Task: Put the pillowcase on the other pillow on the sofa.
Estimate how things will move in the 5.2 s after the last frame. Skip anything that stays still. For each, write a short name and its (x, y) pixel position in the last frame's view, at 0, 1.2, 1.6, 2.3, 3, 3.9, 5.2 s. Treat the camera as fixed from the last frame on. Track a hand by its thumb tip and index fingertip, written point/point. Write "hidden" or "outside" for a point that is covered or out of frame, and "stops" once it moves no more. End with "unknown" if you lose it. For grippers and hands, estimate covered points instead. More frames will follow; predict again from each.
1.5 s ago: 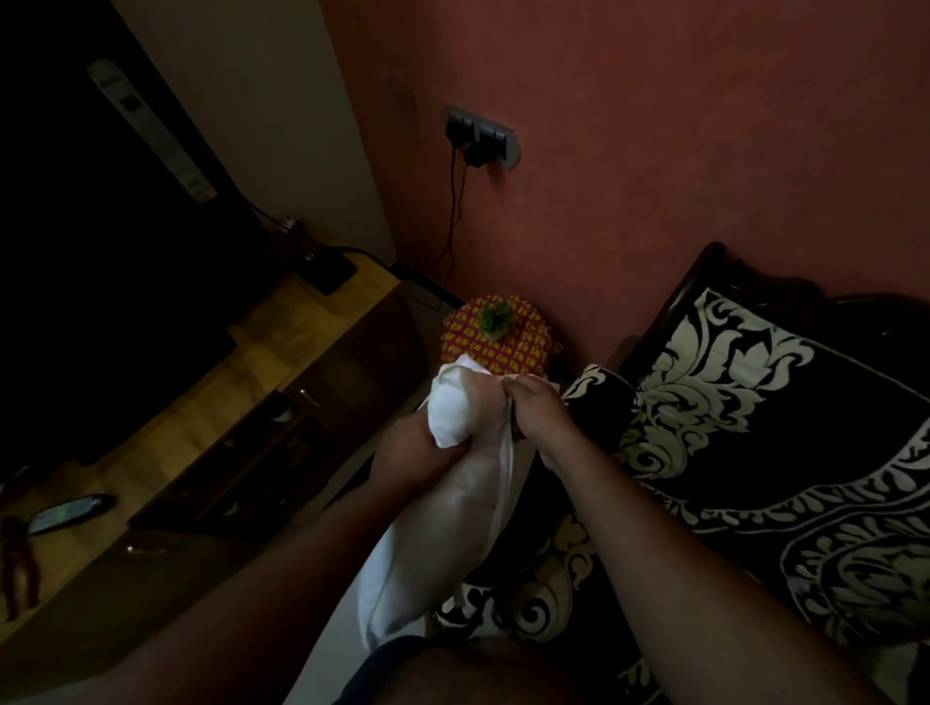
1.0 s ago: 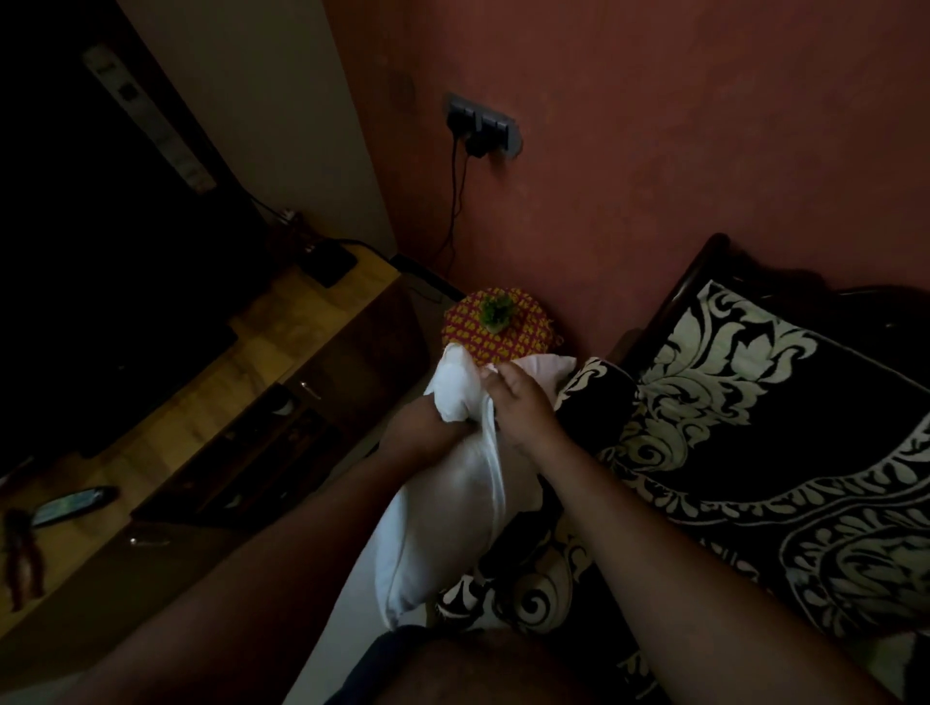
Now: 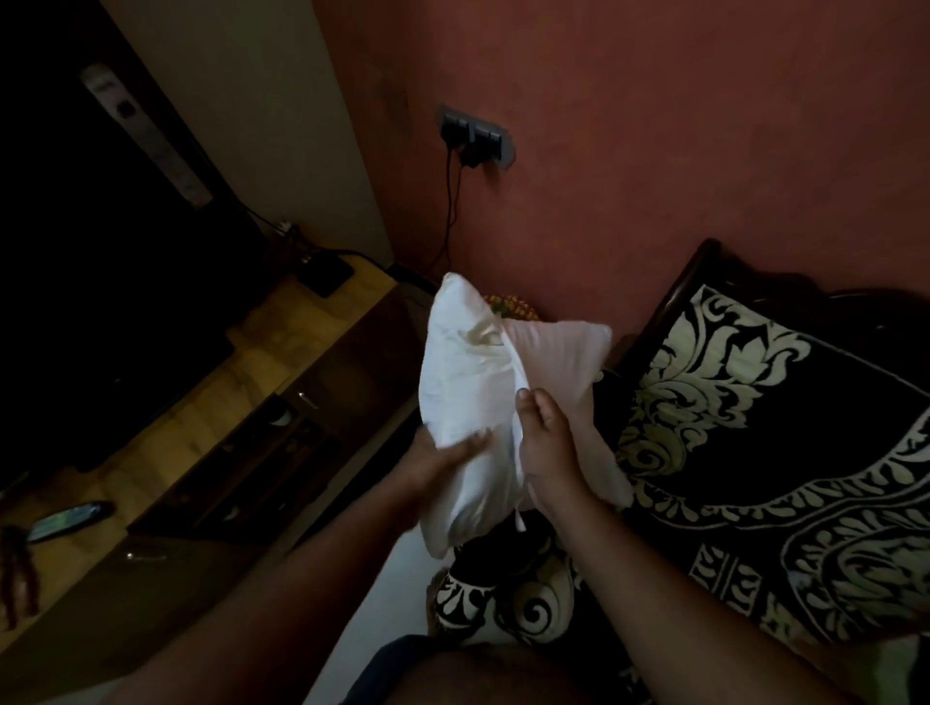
white pillow insert: (465, 407) (448, 408) (450, 458) (470, 487) (541, 506) (545, 531) (533, 506)
white floral pillowcase: (559, 400) (509, 428) (518, 456) (528, 505) (484, 512) (489, 510) (484, 487)
left hand: (490, 418)/(463, 410) (456, 432)/(447, 413) (479, 462)/(422, 426) (487, 473)/(463, 410) (505, 461)/(483, 429) (467, 477)/(480, 462) (503, 434)/(493, 419)
right hand: (519, 392)/(509, 410) (484, 439)/(496, 465) (486, 476)/(500, 488) (519, 439)/(518, 451) (551, 452)/(600, 406) (539, 492)/(574, 432) (528, 508)/(535, 487)

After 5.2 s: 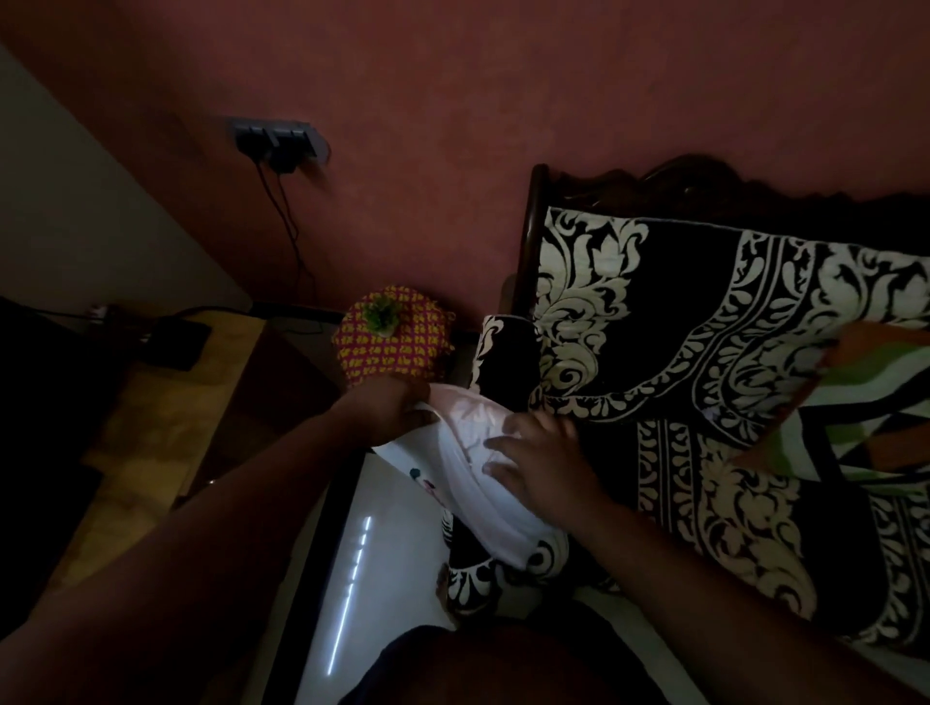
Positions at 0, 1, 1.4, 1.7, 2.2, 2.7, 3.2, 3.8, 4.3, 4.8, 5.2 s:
white pillow insert: (494, 465) (568, 431) (563, 423) (546, 422) hidden hidden hidden hidden hidden (520, 509) (524, 500)
white floral pillowcase: (443, 472) (497, 468) (502, 454) (513, 471) (525, 501) (526, 527) (519, 510) (508, 513) (506, 539) (521, 547) (530, 531)
left hand: (438, 415)/(423, 406) (480, 410)/(470, 394) (562, 443)/(562, 396) (562, 468)/(534, 452) (545, 485)/(554, 445) (555, 521)/(557, 494) (573, 476)/(547, 458) (508, 484)/(486, 455) (503, 506)/(503, 510) (495, 531)/(507, 498) (571, 531)/(571, 482)
right hand: (491, 469)/(488, 447) (534, 501)/(534, 460) (540, 476)/(537, 457) (578, 456)/(587, 447) (571, 445)/(590, 432) (571, 475)/(575, 457) (552, 433)/(565, 423) (506, 455)/(519, 446) (489, 495)/(500, 490) (519, 485)/(521, 474) (576, 485)/(581, 488)

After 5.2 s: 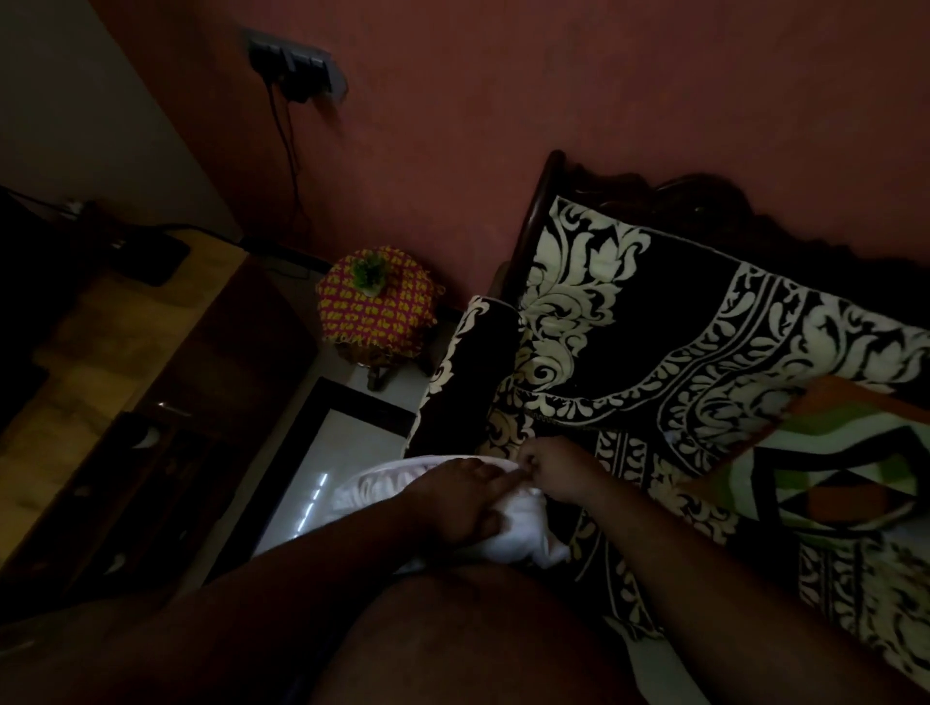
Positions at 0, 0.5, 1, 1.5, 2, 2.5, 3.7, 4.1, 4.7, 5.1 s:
white pillow insert: (465, 480) (480, 474) (460, 462) (422, 467) (383, 468) (383, 490) hidden hidden hidden hidden
white floral pillowcase: (465, 512) (479, 506) (457, 491) (443, 497) (429, 500) (408, 523) (419, 520) (438, 494) (443, 473) (452, 455)
left hand: (504, 518)/(515, 472) (519, 512)/(516, 476) (465, 510)/(455, 467) (462, 506)/(450, 455) (449, 516)/(437, 455) (388, 550)/(362, 478) (396, 546)/(378, 518) (456, 514)/(445, 440) (460, 460)/(449, 407) (429, 409)/(390, 368)
right hand: (521, 476)/(525, 480) (529, 461)/(532, 465) (496, 446)/(498, 447) (448, 441)/(453, 442) (427, 445)/(431, 448) (349, 477)/(357, 465) (354, 474)/(356, 465) (452, 426)/(461, 430) (489, 416)/(492, 413) (535, 425)/(528, 408)

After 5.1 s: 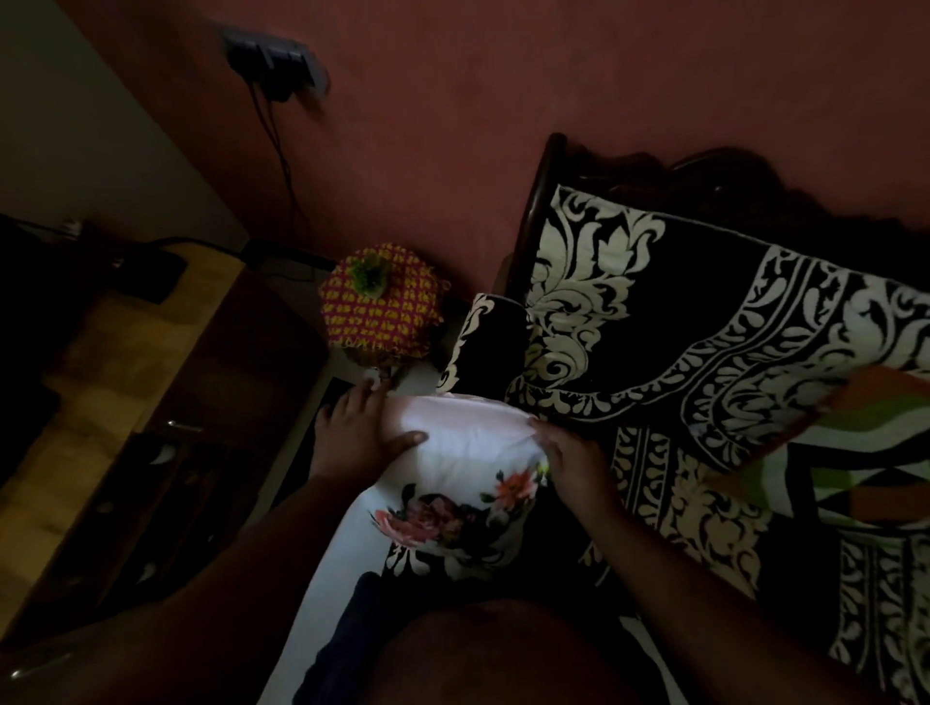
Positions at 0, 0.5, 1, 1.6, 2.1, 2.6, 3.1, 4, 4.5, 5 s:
white floral pillowcase: (453, 477) (460, 483) (590, 526) (620, 489) (595, 481) (609, 490) (602, 480) (601, 478) (603, 482) (599, 475)
left hand: (425, 432)/(386, 386) (424, 433)/(403, 385) (574, 432)/(552, 420) (616, 456)/(598, 421) (589, 474)/(574, 437) (615, 490)/(602, 451) (601, 468)/(587, 436) (600, 461)/(585, 428) (606, 467)/(589, 432) (597, 462)/(575, 430)
right hand: (542, 441)/(534, 422) (569, 453)/(567, 452) (705, 468)/(705, 477) (643, 459)/(666, 441) (597, 469)/(614, 446) (626, 493)/(641, 471) (611, 462)/(625, 438) (608, 457)/(629, 436) (614, 465)/(633, 442) (606, 459)/(633, 439)

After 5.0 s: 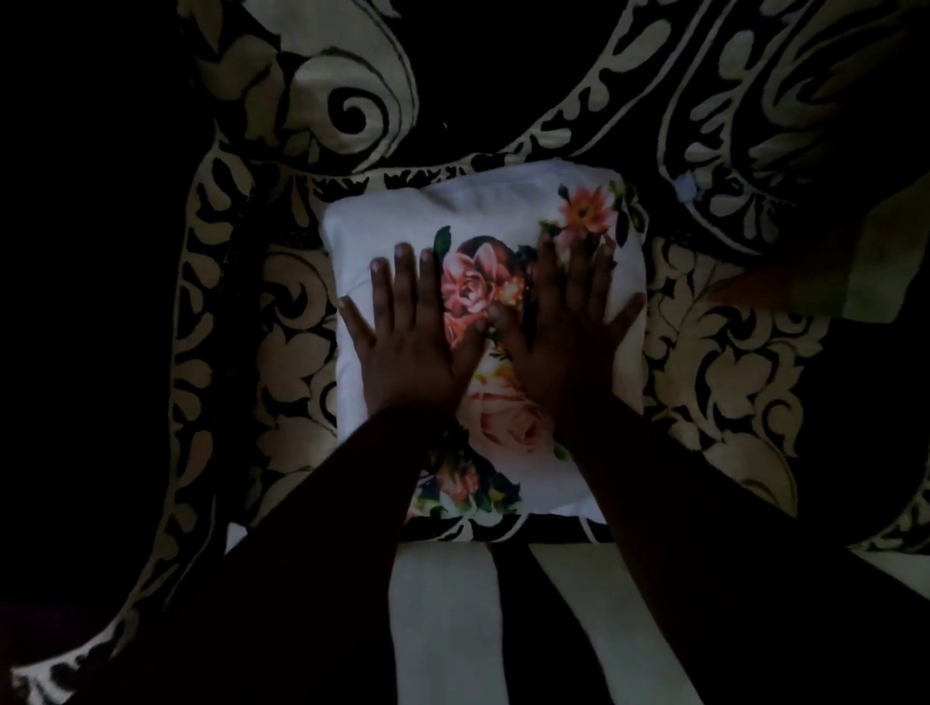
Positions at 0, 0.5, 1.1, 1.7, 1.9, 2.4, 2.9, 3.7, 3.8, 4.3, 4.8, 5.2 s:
white floral pillowcase: (488, 346) (495, 364) (495, 376) (501, 370) (495, 372) (498, 369) (503, 377) (505, 67) (497, 66) (502, 69) (509, 86) (509, 86)
left hand: (479, 319)/(421, 259) (492, 350)/(426, 275) (454, 516)/(391, 383) (391, 206)/(348, 187) (378, 214)/(333, 202) (355, 197)/(318, 197) (427, 310)/(373, 305) (375, 44)/outside (376, 37)/outside (372, 16)/outside unknown
right hand: (498, 308)/(554, 246) (523, 328)/(576, 260) (583, 449)/(653, 370) (636, 196)/(658, 166) (645, 203)/(647, 220) (664, 192)/(663, 195) (586, 307)/(655, 278) (624, 90)/(770, 30) (623, 72)/(755, 26) (625, 80)/(751, 40) unknown

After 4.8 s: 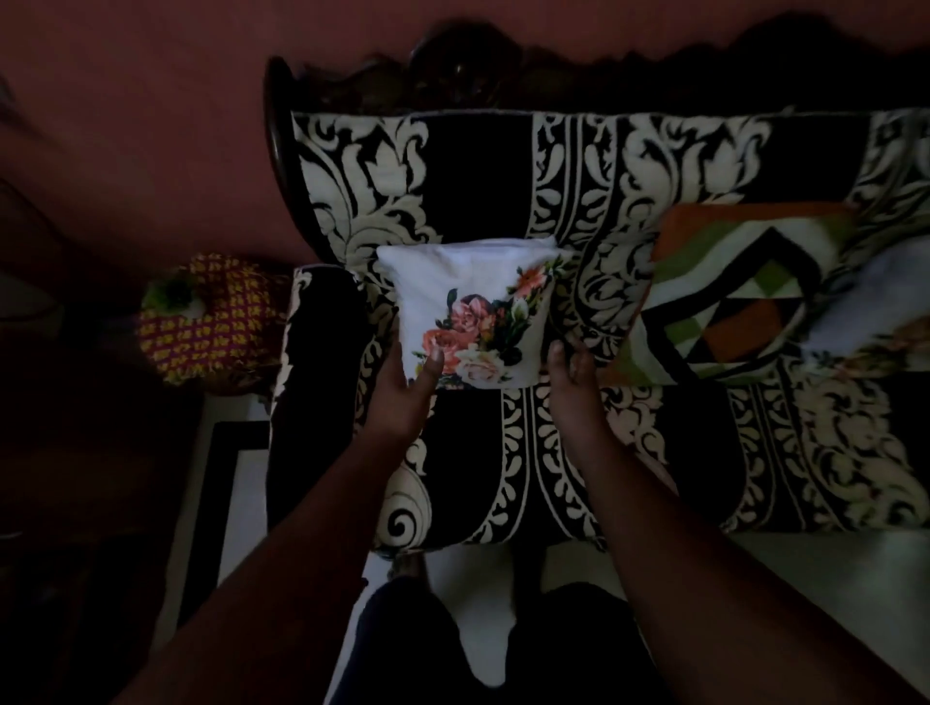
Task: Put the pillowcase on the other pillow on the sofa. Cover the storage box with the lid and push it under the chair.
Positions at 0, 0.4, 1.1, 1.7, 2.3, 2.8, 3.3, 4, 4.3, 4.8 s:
left hand: (438, 358)/(414, 332) (492, 363)/(458, 318) unknown
right hand: (557, 342)/(574, 340) (668, 439)/(691, 417) unknown

